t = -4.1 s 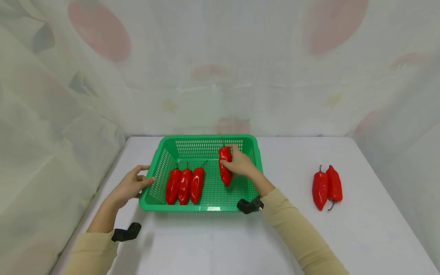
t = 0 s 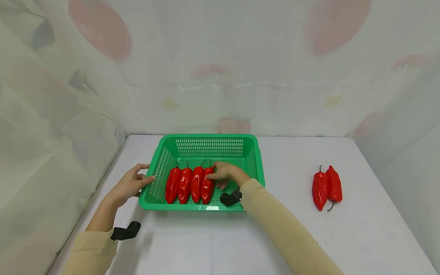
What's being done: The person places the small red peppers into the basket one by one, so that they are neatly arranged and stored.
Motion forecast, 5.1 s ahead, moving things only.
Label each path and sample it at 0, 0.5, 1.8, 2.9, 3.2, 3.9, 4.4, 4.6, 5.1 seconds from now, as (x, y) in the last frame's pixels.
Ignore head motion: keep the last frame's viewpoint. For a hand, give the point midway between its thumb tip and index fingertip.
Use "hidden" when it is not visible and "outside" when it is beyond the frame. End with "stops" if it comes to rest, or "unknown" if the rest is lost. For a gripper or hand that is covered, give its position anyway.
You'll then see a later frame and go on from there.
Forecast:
right hand: (203, 173) (206, 167) (212, 151) (252, 162) (269, 164) (307, 168) (321, 173) (323, 175) (322, 181)

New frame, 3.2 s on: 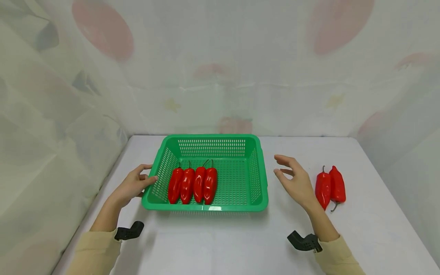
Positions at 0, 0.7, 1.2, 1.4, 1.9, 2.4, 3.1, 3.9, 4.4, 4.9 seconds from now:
small red pepper: (323, 189) (323, 189) (323, 189) (323, 189) (322, 191) (320, 189) (316, 189) (316, 189) (315, 189) (314, 185)
right hand: (271, 164) (310, 169) (324, 174) (327, 175) (325, 182) (321, 181) (316, 182) (313, 183) (314, 183) (312, 179)

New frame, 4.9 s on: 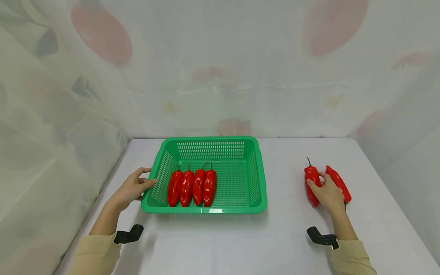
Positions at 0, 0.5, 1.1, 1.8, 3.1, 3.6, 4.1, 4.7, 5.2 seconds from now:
small red pepper: (313, 186) (306, 178) (296, 165) (284, 153) (253, 152) (242, 156) (235, 162) (232, 167) (230, 171)
right hand: (311, 179) (304, 170) (294, 157) (282, 145) (247, 141) (236, 145) (228, 152) (226, 156) (224, 161)

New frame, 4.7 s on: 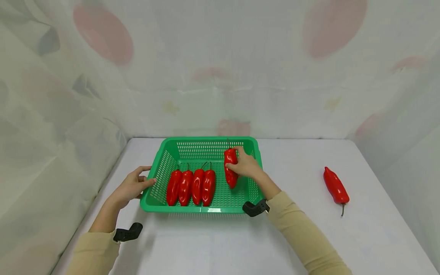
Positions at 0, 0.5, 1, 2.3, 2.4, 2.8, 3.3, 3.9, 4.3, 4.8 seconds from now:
small red pepper: (231, 167) (229, 171) (227, 176) (223, 185) stops
right hand: (225, 157) (224, 161) (221, 165) (217, 174) (217, 175) (216, 175) (215, 176) (216, 174) (219, 168) (221, 162)

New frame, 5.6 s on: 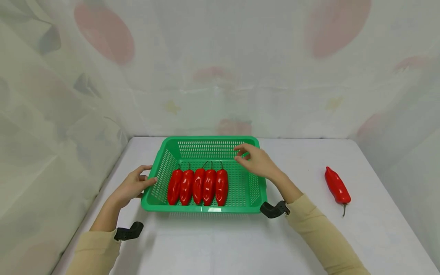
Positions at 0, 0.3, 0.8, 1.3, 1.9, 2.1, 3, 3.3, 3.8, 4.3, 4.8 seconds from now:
small red pepper: (338, 186) (338, 186) (338, 186) (338, 186) (338, 186) (338, 186) (338, 186) (336, 185) (332, 184) stops
right hand: (231, 154) (238, 153) (259, 156) (281, 161) (308, 163) (320, 164) (340, 180) (337, 185) (334, 184) (331, 182) (341, 182)

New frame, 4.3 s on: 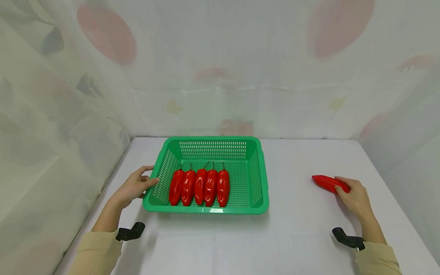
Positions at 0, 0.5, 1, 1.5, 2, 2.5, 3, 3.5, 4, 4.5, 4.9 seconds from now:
small red pepper: (331, 184) (333, 185) (333, 186) (327, 182) (323, 182) stops
right hand: (334, 184) (344, 183) (348, 190) (342, 181) (333, 174) (337, 172) (332, 179) (328, 176) (325, 173) (322, 172) (321, 172)

